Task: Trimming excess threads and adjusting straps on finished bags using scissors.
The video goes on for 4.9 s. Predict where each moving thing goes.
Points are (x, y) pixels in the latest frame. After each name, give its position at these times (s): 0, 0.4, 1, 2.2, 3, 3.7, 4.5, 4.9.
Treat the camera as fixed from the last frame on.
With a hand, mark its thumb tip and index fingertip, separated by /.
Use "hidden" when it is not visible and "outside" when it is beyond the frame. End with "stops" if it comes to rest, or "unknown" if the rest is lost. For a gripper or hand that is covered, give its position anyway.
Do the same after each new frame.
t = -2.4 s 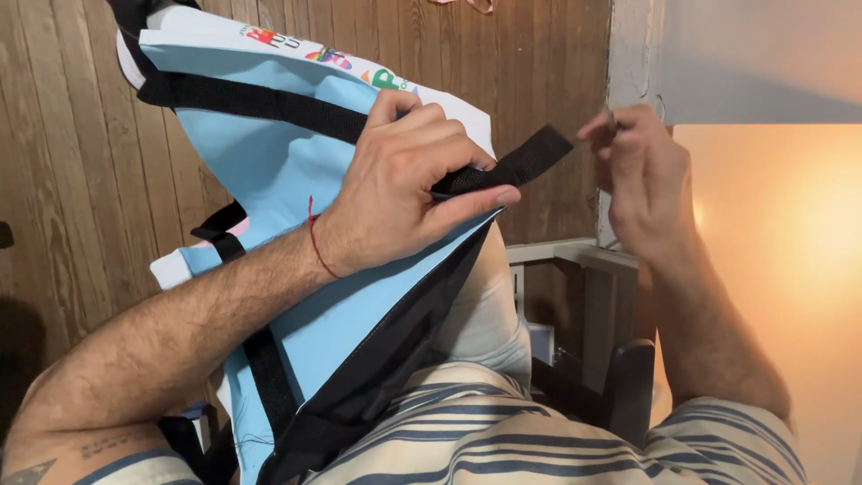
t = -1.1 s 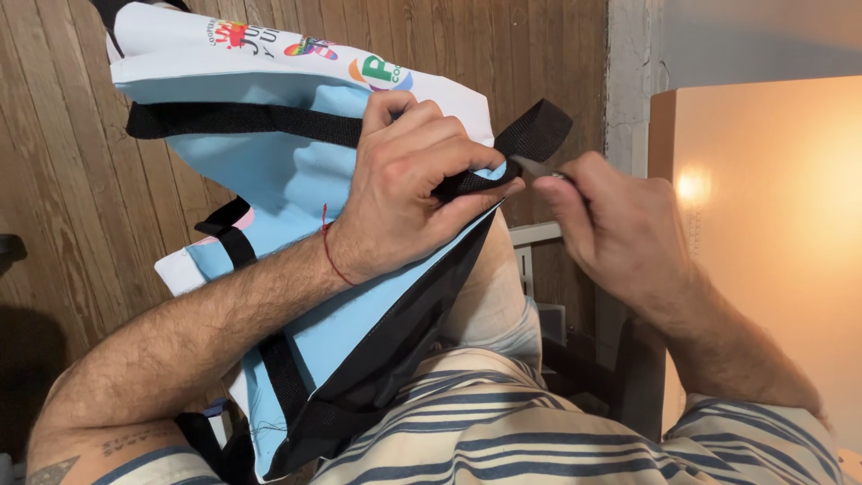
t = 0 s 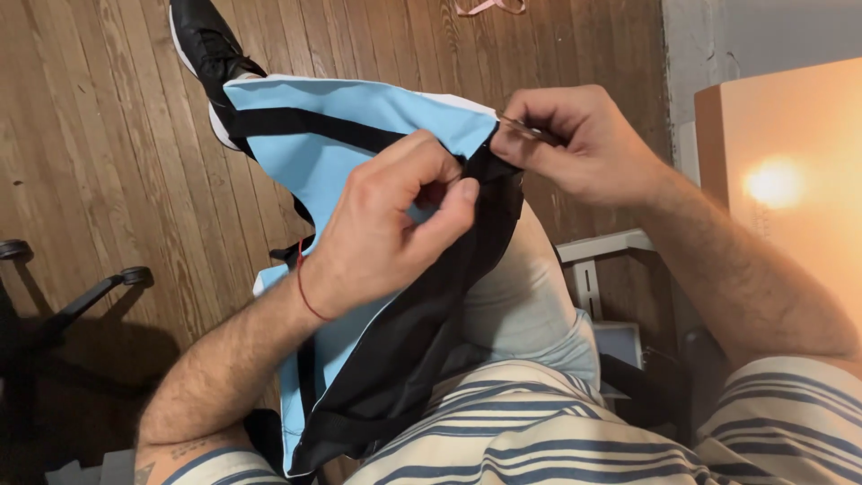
blue, pink and white tote bag with black straps: (370, 276) (353, 295) (352, 305) (367, 231) (423, 282) (430, 284) (440, 270) (402, 293)
black thread snips: (532, 132) (548, 156) (503, 148) (580, 166) (539, 125) (570, 109) (572, 98) (548, 154)
left hand: (467, 187)/(436, 189) (440, 180)/(428, 197) (437, 183)/(429, 205) (267, 116)/(234, 59) (431, 216)/(393, 95) (431, 214)/(432, 182) (420, 368)/(381, 351) (469, 244)/(460, 218)
right hand: (501, 151)/(508, 158) (518, 177)/(548, 134) (481, 167)/(514, 156) (562, 181)/(548, 173) (478, 192)/(528, 168) (489, 173)/(542, 151) (496, 157)/(541, 145) (481, 182)/(517, 176)

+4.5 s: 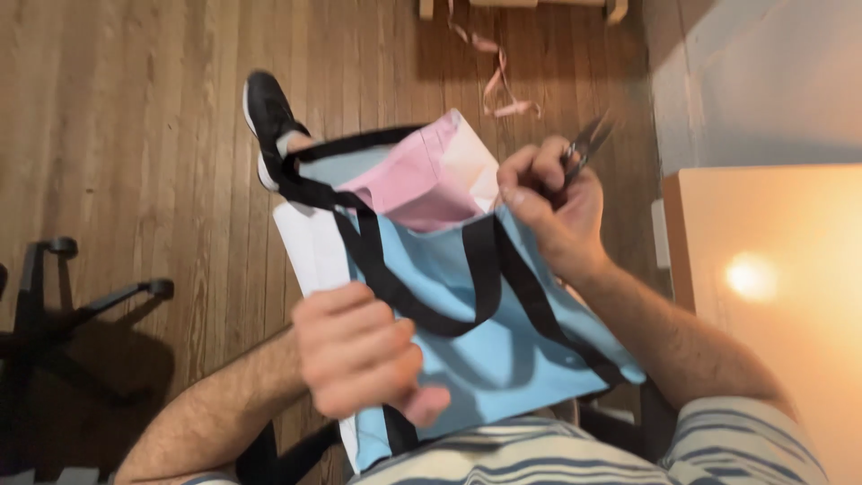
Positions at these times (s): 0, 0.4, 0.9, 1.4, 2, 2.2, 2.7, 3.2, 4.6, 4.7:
blue, pink and white tote bag with black straps: (451, 290) (420, 299) (427, 295) (439, 289) (450, 280) (449, 281) (452, 282) (450, 288) (452, 309) (453, 309)
black thread snips: (579, 152) (557, 198) (571, 174) (581, 197) (556, 253) (545, 245) (543, 240) (559, 210) (588, 183) (585, 178)
left hand: (425, 372)/(392, 351) (480, 265)/(474, 242) (456, 255)/(454, 250) (437, 245)/(442, 233) (471, 240)/(459, 229) (482, 253)/(474, 229) (479, 248)/(463, 227) (463, 234)/(453, 214) (516, 271)/(476, 209) (524, 290)/(523, 232)
right hand: (510, 195)/(550, 188) (495, 217)/(527, 215) (550, 180)/(542, 192) (599, 215)/(598, 193) (546, 278)/(570, 248) (531, 278)/(567, 245) (536, 270)/(573, 236) (542, 247)/(575, 214) (551, 206)/(552, 199) (544, 203)/(548, 197)

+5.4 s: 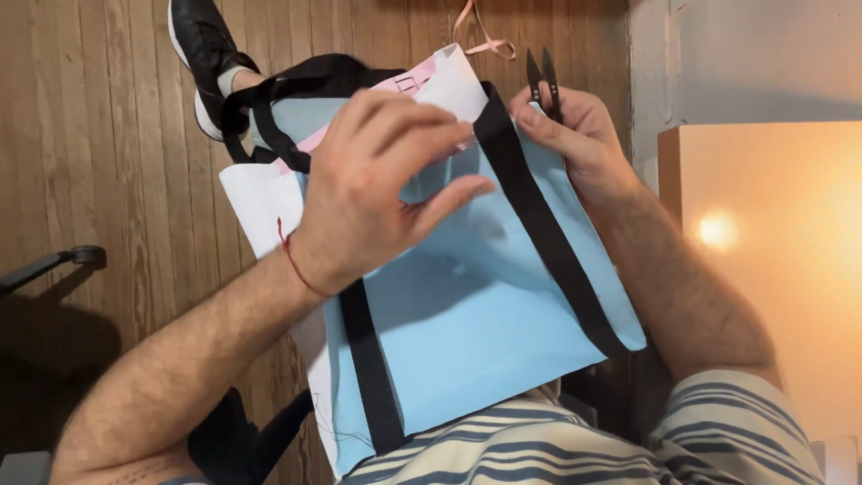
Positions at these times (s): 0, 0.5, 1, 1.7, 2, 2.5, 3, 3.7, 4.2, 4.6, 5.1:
blue, pink and white tote bag with black straps: (444, 269) (437, 259) (447, 263) (444, 250) (444, 250) (453, 259) (442, 252) (442, 261) (428, 247) stops
black thread snips: (544, 89) (576, 86) (519, 146) (564, 21) (566, 47) (570, 152) (611, 223) (647, 242) (584, 200) (573, 208) (689, 141)
left hand: (482, 183)/(460, 135) (441, 145)/(446, 133) (441, 145)/(455, 133) (161, 36)/(169, 13) (395, 114)/(384, 113) (497, 182)/(487, 149) (358, 374)/(370, 301) (488, 212)/(483, 200) (498, 193)/(497, 187) (494, 192)/(491, 190) (502, 195)/(485, 202)
right hand: (526, 116)/(519, 128) (573, 107)/(568, 99) (511, 163)/(549, 128) (549, 79)/(564, 55) (510, 124)/(545, 68) (509, 147)/(568, 144) (543, 137)/(593, 183) (617, 230)/(635, 204) (578, 238)/(637, 221) (571, 245)/(629, 233) (671, 167)/(710, 159)

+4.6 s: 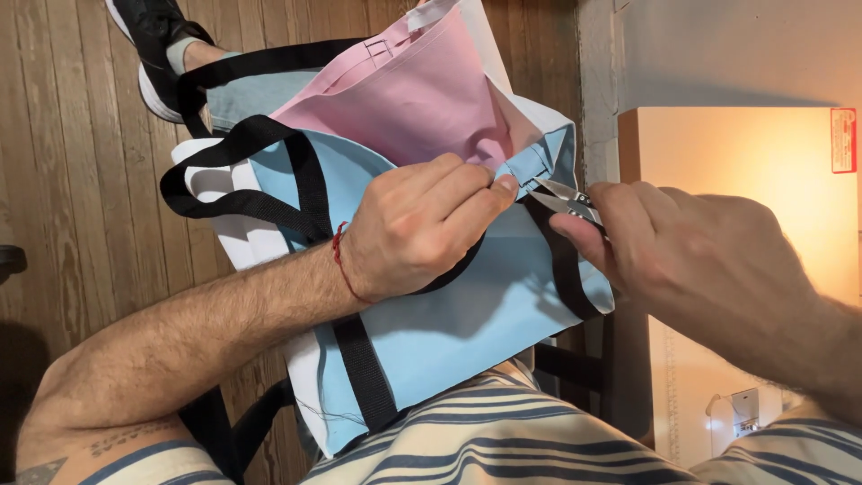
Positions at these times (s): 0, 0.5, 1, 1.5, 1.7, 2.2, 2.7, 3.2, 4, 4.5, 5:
blue, pink and white tote bag with black straps: (424, 249) (429, 246) (435, 246) (438, 244) (439, 244) (442, 255) (441, 261) (451, 263) (449, 256) stops
black thread snips: (575, 203) (689, 136) (580, 201) (631, 167) (575, 194) (589, 155) (585, 264) (624, 276) (708, 188) (567, 191) (615, 164)
left hand: (501, 190)/(498, 189) (508, 193)/(492, 201) (496, 192)/(503, 184) (497, 188)/(500, 185) (497, 194)/(500, 189) (496, 197)/(492, 197) (496, 210)/(489, 200) (501, 209)/(513, 199) (515, 201)/(503, 187) (524, 202)/(512, 191) (521, 204)/(508, 197)
right hand: (575, 240)/(631, 228) (672, 162)/(707, 152) (562, 225)/(614, 218) (616, 191)/(643, 193) (555, 219)/(602, 211) (550, 192)/(571, 157) (528, 192)/(583, 211) (579, 253)/(608, 242) (654, 193)/(654, 190) (569, 206)/(567, 184) (608, 169)/(605, 156)

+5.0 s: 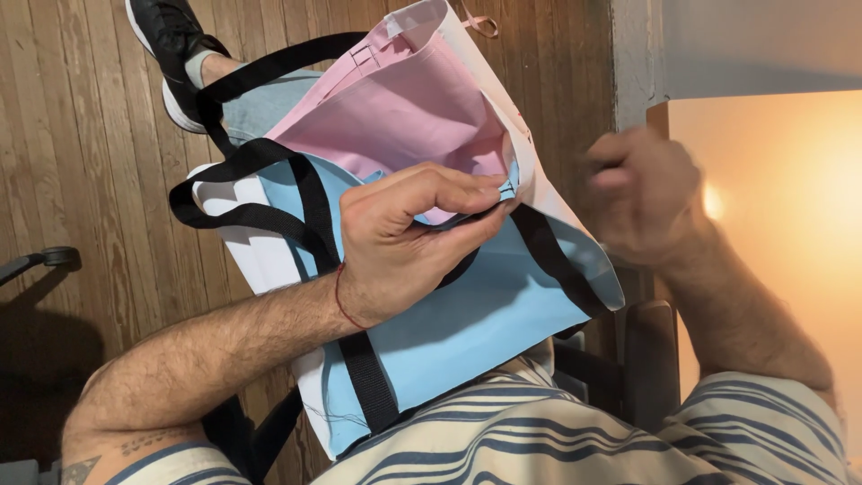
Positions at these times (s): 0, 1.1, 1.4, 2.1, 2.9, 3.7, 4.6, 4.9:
blue, pink and white tote bag with black straps: (431, 256) (468, 242) (472, 252) (461, 243) (435, 225) (409, 217) (413, 253) (409, 264)
black thread snips: (603, 164) (484, 162) (450, 161) (429, 165) (441, 84) (348, 103) (337, 127) (367, 120)
left hand: (496, 207)/(481, 200) (351, 201)/(354, 169) (335, 225)/(337, 231) (448, 319)/(440, 281) (329, 175)/(324, 156) (267, 189)/(258, 165) (241, 157)/(232, 153) (280, 197)/(255, 151)
right hand: (594, 170)/(595, 155) (623, 70)/(655, 62) (431, 193)/(435, 171) (390, 224)/(433, 178) (399, 105)/(420, 96) (328, 107)/(329, 116) (331, 140)/(322, 112) (353, 132)/(364, 116)

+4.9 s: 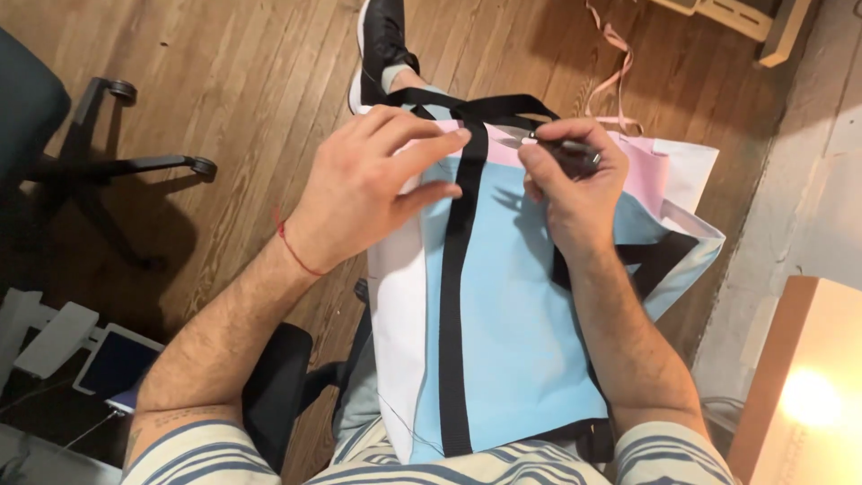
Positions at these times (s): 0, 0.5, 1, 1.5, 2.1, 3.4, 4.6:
black thread snips: (545, 143) (565, 146) (529, 172) (526, 170) (613, 100) (532, 169) (603, 166)
left hand: (457, 189)/(459, 141) (459, 151)/(467, 147) (473, 151)/(466, 146) (469, 146)/(461, 144) outside (488, 163)/(481, 148) (463, 285)/(477, 273)
right hand: (528, 148)/(544, 138) (552, 163)/(561, 130) (514, 187)/(539, 169) (511, 188)/(537, 169) (606, 122)/(601, 138) (532, 181)/(553, 173) (539, 180)/(587, 187)

